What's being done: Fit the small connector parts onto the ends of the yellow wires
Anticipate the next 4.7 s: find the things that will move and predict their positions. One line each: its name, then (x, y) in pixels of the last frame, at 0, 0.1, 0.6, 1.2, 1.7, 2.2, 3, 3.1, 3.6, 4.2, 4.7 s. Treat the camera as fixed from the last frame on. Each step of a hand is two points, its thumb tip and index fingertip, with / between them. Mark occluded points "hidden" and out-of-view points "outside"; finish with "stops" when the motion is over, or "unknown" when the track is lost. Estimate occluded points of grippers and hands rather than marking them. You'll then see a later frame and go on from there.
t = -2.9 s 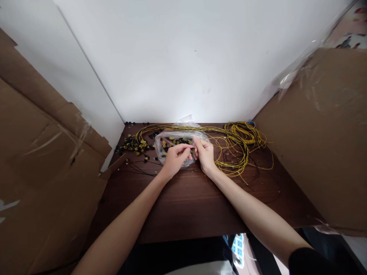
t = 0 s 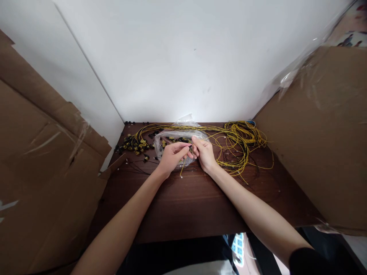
left hand: (191, 148)/(194, 147) (192, 148)/(194, 147) (188, 144)/(188, 146) (188, 145)/(186, 147) (188, 146)/(185, 147) (189, 145)/(186, 147) (187, 143)/(185, 144) (187, 143)/(186, 144) (186, 144)/(183, 143) (184, 145)/(185, 144) (183, 144)/(185, 143)
right hand: (195, 135)/(196, 153) (197, 134)/(198, 151) (193, 136)/(192, 146) (191, 139)/(192, 144) (187, 143)/(186, 141) (192, 137)/(193, 139) (186, 143)/(184, 139) (186, 144)/(184, 140) (187, 143)/(189, 140) stops

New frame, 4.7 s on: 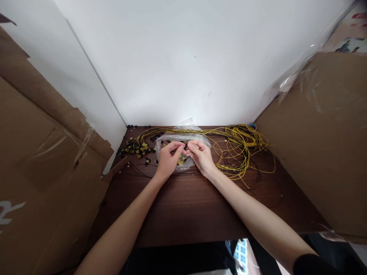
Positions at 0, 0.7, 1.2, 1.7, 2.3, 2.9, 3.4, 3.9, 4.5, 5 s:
small black connector: (186, 146) (185, 146) (184, 146) (185, 147) (186, 147) (186, 146) (186, 145) (185, 146) (178, 144) (179, 144)
right hand: (189, 145)/(189, 144) (187, 147)/(188, 144) (185, 148)/(187, 145) (187, 147)/(188, 144) (188, 147)/(188, 143) (188, 147)/(188, 144) (189, 145)/(189, 144) (187, 147)/(188, 145) (186, 150)/(184, 152) (190, 151)/(183, 147)

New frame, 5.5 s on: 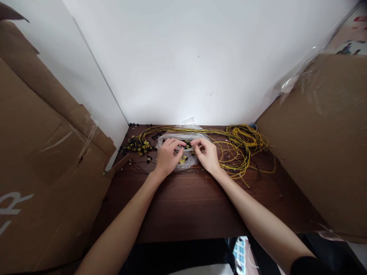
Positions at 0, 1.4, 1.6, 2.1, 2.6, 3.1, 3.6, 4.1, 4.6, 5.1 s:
right hand: (196, 145)/(190, 145) (191, 157)/(188, 154) (191, 156)/(186, 154) (194, 153)/(188, 151) (193, 153)/(188, 153) (190, 154)/(186, 146) (189, 156)/(183, 148) (188, 157)/(183, 150) stops

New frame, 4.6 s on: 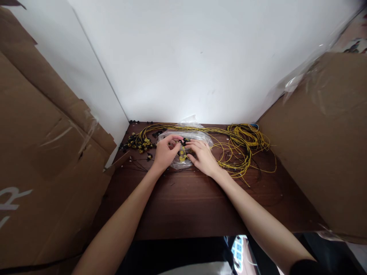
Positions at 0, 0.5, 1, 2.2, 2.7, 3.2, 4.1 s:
thin yellow wire: (187, 150) (187, 151) (186, 151) (191, 145) stops
left hand: (181, 144)/(183, 140) (181, 144)/(183, 140) (181, 144)/(184, 141) (177, 148)/(181, 144) (175, 151)/(187, 146) (178, 152)/(188, 146) (180, 149)/(187, 147)
right hand: (189, 155)/(183, 149) (189, 155)/(183, 149) (189, 155)/(183, 154) (193, 147)/(190, 146) stops

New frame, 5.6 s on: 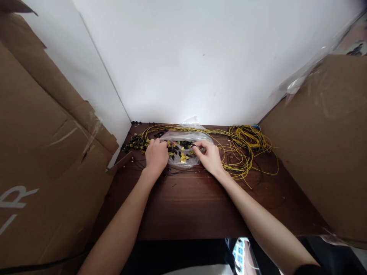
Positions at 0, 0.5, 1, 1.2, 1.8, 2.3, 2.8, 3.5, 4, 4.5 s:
left hand: (167, 148)/(168, 147) (176, 145)/(181, 140) (183, 149)/(186, 146) (189, 154)/(194, 151) (192, 157)/(194, 156) (192, 159)/(194, 153) (189, 155)/(192, 155) stops

